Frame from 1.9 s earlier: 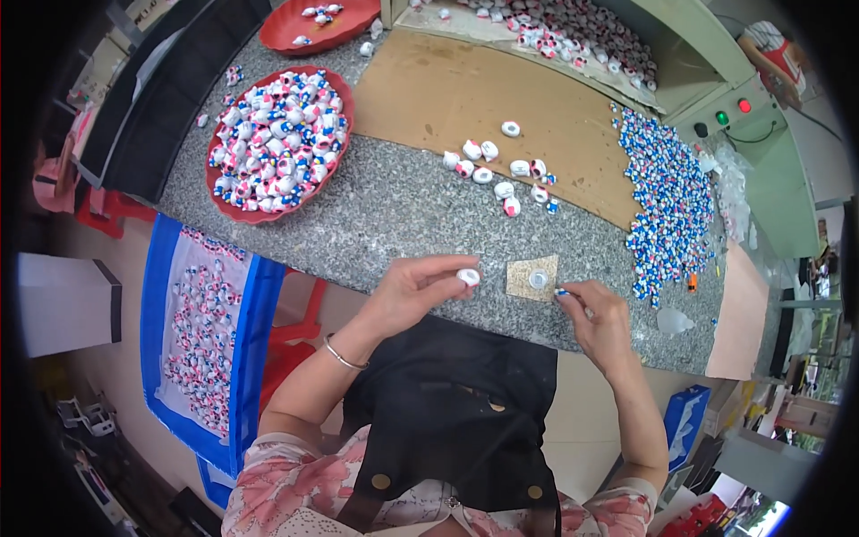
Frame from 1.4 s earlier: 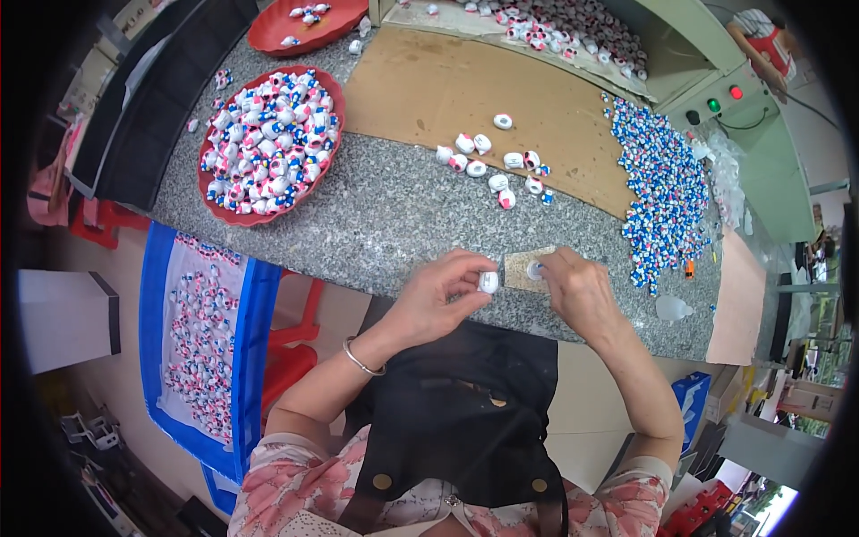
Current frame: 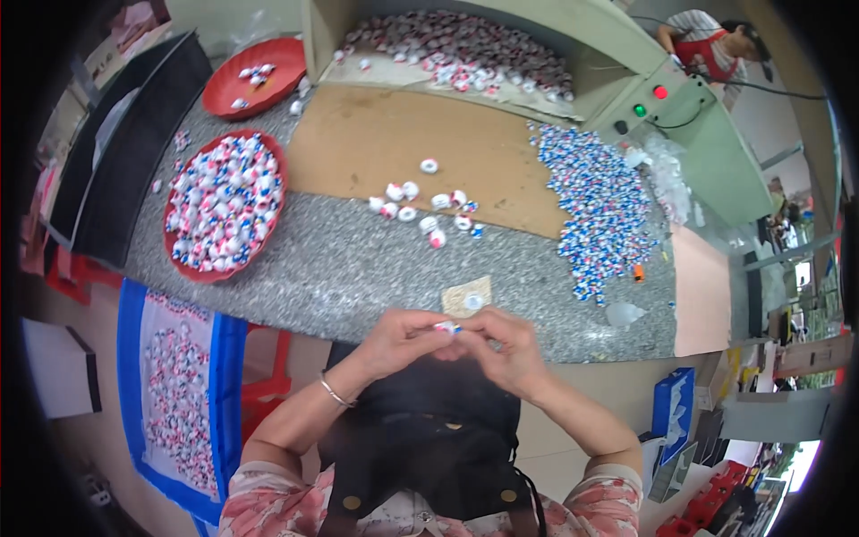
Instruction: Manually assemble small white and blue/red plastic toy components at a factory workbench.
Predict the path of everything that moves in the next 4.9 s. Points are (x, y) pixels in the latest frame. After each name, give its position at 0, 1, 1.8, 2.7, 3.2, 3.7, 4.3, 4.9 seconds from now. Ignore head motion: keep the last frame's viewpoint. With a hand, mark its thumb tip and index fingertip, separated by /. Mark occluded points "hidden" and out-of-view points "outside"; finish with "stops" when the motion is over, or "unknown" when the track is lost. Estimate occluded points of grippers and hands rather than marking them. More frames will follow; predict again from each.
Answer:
white and pink toy head: (377, 204) (377, 204) (394, 250) (439, 311) (465, 321) (443, 327) hidden hidden
small blue toy body: hidden (571, 232) (529, 303) (477, 300) (479, 315) (452, 329) hidden hidden
small blue toy body: hidden hidden hidden hidden hidden hidden (573, 251) (540, 287)
left hand: (445, 335)/(459, 326) (213, 176)/(206, 148) (397, 263)/(402, 239) (438, 326)/(440, 303) (459, 328)/(467, 306) (445, 326)/(459, 323) (208, 190)/(207, 162) (367, 231)/(364, 207)
right hand: (458, 336)/(455, 328) (566, 254)/(562, 245) (538, 308)/(536, 299) (487, 302)/(483, 296) (482, 323)/(478, 315) (459, 338)/(453, 328) (576, 260)/(576, 253) (549, 292)/(544, 282)

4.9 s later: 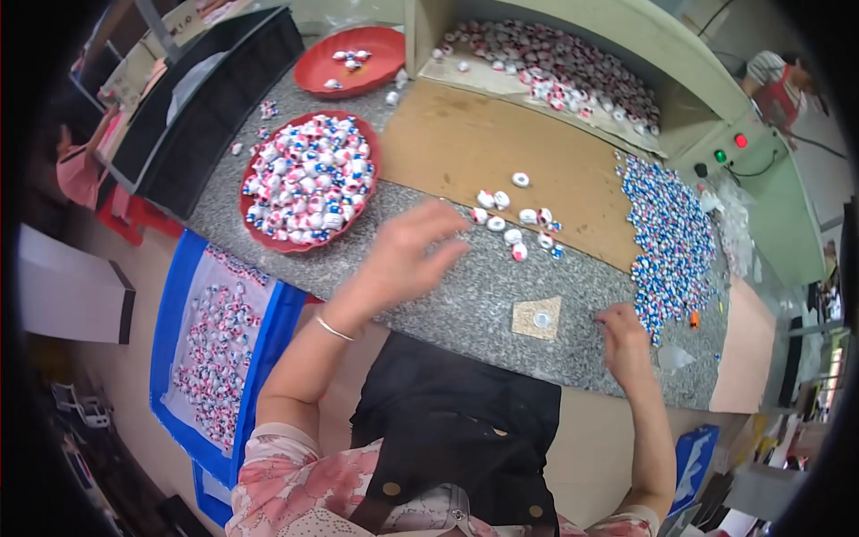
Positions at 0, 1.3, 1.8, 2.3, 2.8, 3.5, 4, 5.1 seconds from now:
white and pink toy head: (519, 251) (500, 315) (509, 327) (522, 350) (501, 329) hidden hidden hidden
white and pink toy head: (479, 215) (479, 215) (479, 215) (479, 215) (479, 215) (479, 215) (479, 250) (491, 313)
small blue toy body: (600, 321) hidden (545, 320) (532, 351) (509, 331) hidden hidden hidden
left hand: (450, 239)/(451, 215) (498, 332)/(506, 302) (506, 340)/(516, 317) (520, 352)/(536, 346) (493, 328)/(506, 324) (438, 223)/(451, 200) (480, 264)/(490, 246) (488, 331)/(496, 302)
right hand: (607, 327)/(604, 317) (550, 325)/(548, 319) (546, 330)/(547, 319) (536, 355)/(534, 348) (538, 347)/(537, 327) (630, 284)/(627, 276) (589, 347)/(590, 339) (554, 325)/(547, 318)

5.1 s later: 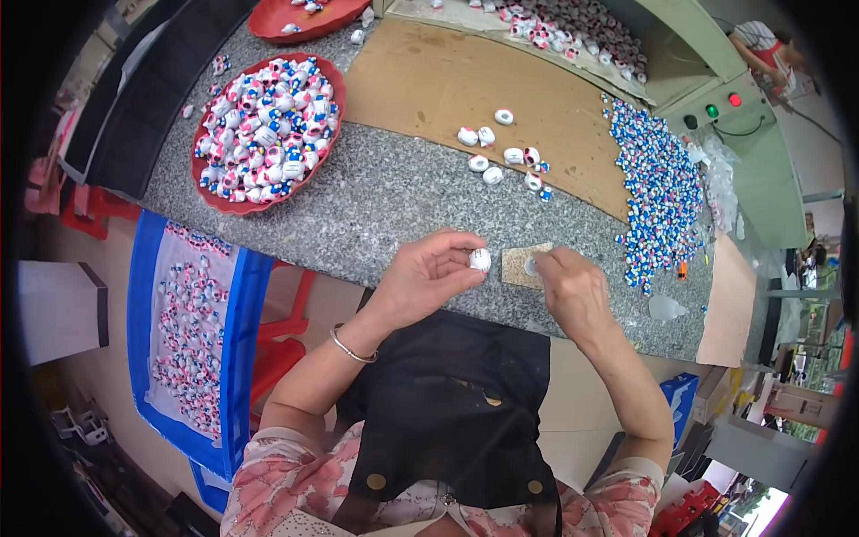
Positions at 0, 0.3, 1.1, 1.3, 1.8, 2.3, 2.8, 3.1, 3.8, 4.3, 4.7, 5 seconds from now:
white and pink toy head: (479, 259) (480, 271) (519, 308) (499, 309) hidden hidden hidden hidden hidden hidden hidden hidden
white and pink toy head: (467, 136) (467, 136) (467, 136) (467, 136) (467, 136) (467, 139) (459, 224) (467, 256) (515, 289) (509, 314) (309, 122) hidden
small blue toy body: hidden (532, 266) (528, 305) (505, 308) hidden hidden hidden hidden hidden hidden hidden hidden
small blue toy body: hidden hidden hidden hidden hidden (582, 278) (543, 268) (539, 273) (529, 286) (517, 313) (314, 115) hidden
left hand: (477, 279)/(484, 246) (479, 287)/(484, 258) (511, 309)/(527, 301) (496, 311)/(507, 308) (277, 109)/(280, 86) (452, 146)/(462, 128) (458, 236)/(470, 215) (464, 273)/(476, 243) (505, 297)/(516, 273) (506, 315)/(522, 311) (302, 133)/(306, 101) (250, 105)/(251, 72)
right hand: (544, 270)/(537, 262) (542, 272)/(537, 265) (529, 311)/(527, 304) (515, 311)/(513, 302) (621, 243)/(614, 229) (582, 281)/(586, 274) (549, 276)/(550, 267) (541, 268)/(539, 266) (534, 291)/(531, 286) (522, 317)/(521, 310) (625, 250)/(628, 239) (623, 245)/(618, 234)

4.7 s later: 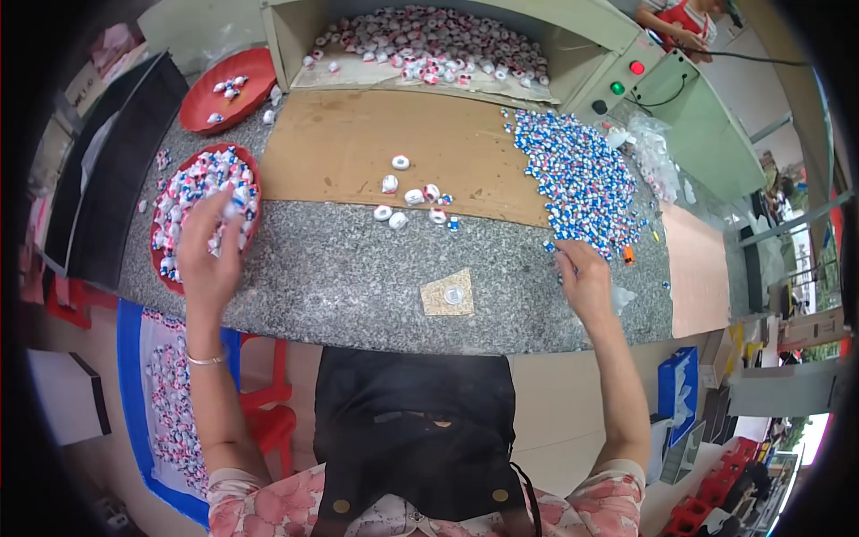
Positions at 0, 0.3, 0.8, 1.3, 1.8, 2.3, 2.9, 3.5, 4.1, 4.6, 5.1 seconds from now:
white and pink toy head: (389, 184) (389, 184) (395, 183) (394, 290) (418, 309) (448, 328) (370, 289) hidden hidden hidden hidden
white and pink toy head: (383, 212) (383, 212) (383, 212) (383, 212) (383, 212) (383, 212) (383, 212) (383, 212) (388, 230) (401, 301) (415, 309)
small blue toy body: (550, 247) (552, 245) (514, 306) (467, 296) (464, 295) (463, 324) (384, 290) hidden hidden hidden hidden
small blue toy body: hidden hidden hidden hidden hidden hidden hidden hidden (507, 305) (471, 301) (461, 296)
left hand: (232, 219)/(229, 192) (193, 197)/(188, 168) (397, 188)/(397, 170) (396, 305)/(405, 272) (420, 325)/(420, 300) (443, 338)/(456, 314) (374, 301)/(383, 283) (212, 196)/(212, 167) (392, 243)/(398, 224) (402, 315)/(407, 286) (418, 324)/(418, 298)
right hand: (559, 256)/(559, 244) (559, 251)/(551, 242) (519, 311)/(516, 303) (475, 300)/(472, 293) (472, 299)/(466, 292) (466, 328)/(464, 320) (501, 301)/(500, 289) (565, 259)/(560, 256) (515, 310)/(510, 301) (479, 304)/(473, 293) (471, 297)/(464, 292)

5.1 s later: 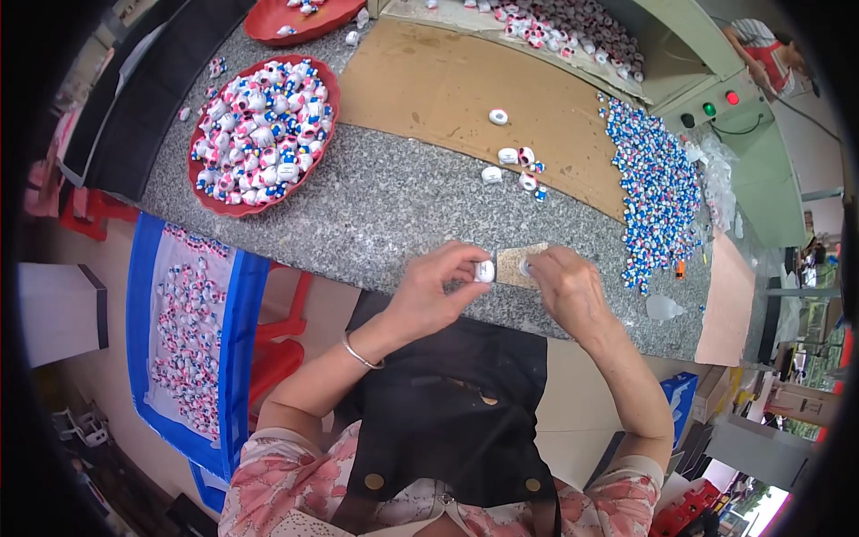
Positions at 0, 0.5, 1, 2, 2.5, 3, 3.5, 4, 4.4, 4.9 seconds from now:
white and pink toy head: (485, 271) (515, 295) (517, 296) hidden hidden hidden hidden hidden hidden hidden
white and pink toy head: (491, 175) (491, 175) (491, 175) (491, 175) (492, 184) (470, 255) (507, 270) (519, 300) (479, 247) hidden
small blue toy body: (529, 267) (528, 296) (528, 300) hidden hidden hidden hidden hidden hidden hidden
small blue toy body: hidden hidden hidden (591, 273) (548, 276) (544, 273) (540, 271) (529, 299) (486, 248) hidden
left hand: (482, 287)/(489, 260) (508, 300)/(524, 280) (513, 296)/(524, 295) (350, 130)/(352, 107) (497, 198)/(487, 184) (468, 271)/(481, 238) (502, 282)/(512, 257) (514, 297)/(530, 294) (455, 247)/(469, 234) (253, 113)/(257, 80)
right hand: (539, 271)/(533, 264) (532, 299)/(528, 291) (530, 304)/(528, 297) (599, 277)/(597, 267) (556, 279)/(557, 270) (536, 269)/(535, 264) (542, 276)/(539, 267) (531, 307)/(529, 297) (559, 292)/(559, 278) (623, 287)/(624, 274)

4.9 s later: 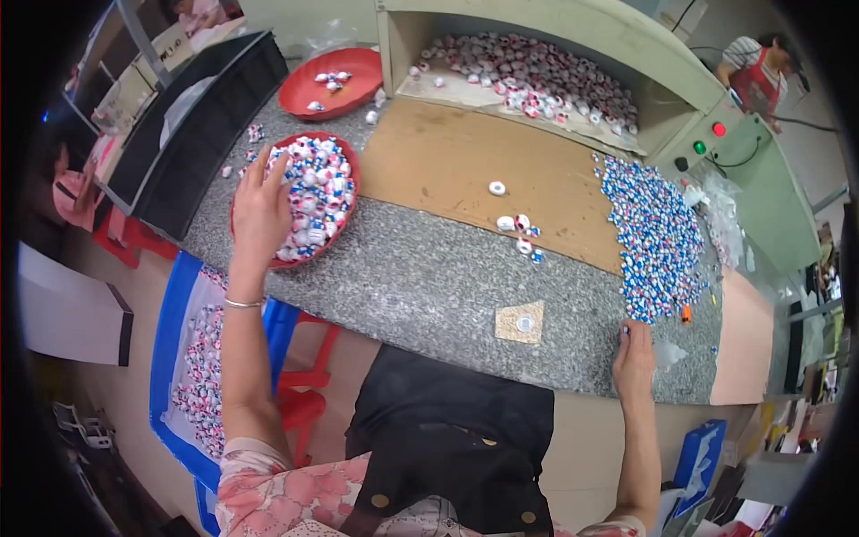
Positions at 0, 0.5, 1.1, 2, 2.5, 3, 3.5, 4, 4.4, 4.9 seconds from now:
white and pink toy head: (506, 223) (506, 220) (467, 317) (515, 344) (419, 250) hidden hidden hidden hidden hidden
white and pink toy head: (497, 188) (497, 188) (497, 188) (497, 188) (497, 188) (497, 188) (503, 187) (458, 310) (489, 321) (511, 344)
small blue toy body: (625, 328) (567, 325) (553, 332) (527, 344) (430, 248) hidden hidden hidden hidden hidden
small blue toy body: hidden hidden hidden hidden hidden hidden (571, 336) (551, 326) (533, 316) (525, 344)
left hand: (287, 182)/(289, 155) (512, 234)/(510, 213) (468, 331)/(476, 306) (511, 348)/(527, 338) (414, 261)/(421, 241) (288, 159)/(286, 131) (503, 207)/(509, 191) (456, 322)/(463, 296) (487, 338)/(493, 312) (505, 352)/(521, 338)
right hand: (625, 335)/(625, 322) (571, 330)/(570, 322) (532, 327)/(527, 321) (527, 350)/(527, 344) (600, 318)/(599, 305) (628, 296)/(623, 287) (575, 342)/(572, 329) (537, 324)/(533, 316) (536, 325)/(535, 317) (530, 347)/(527, 339)

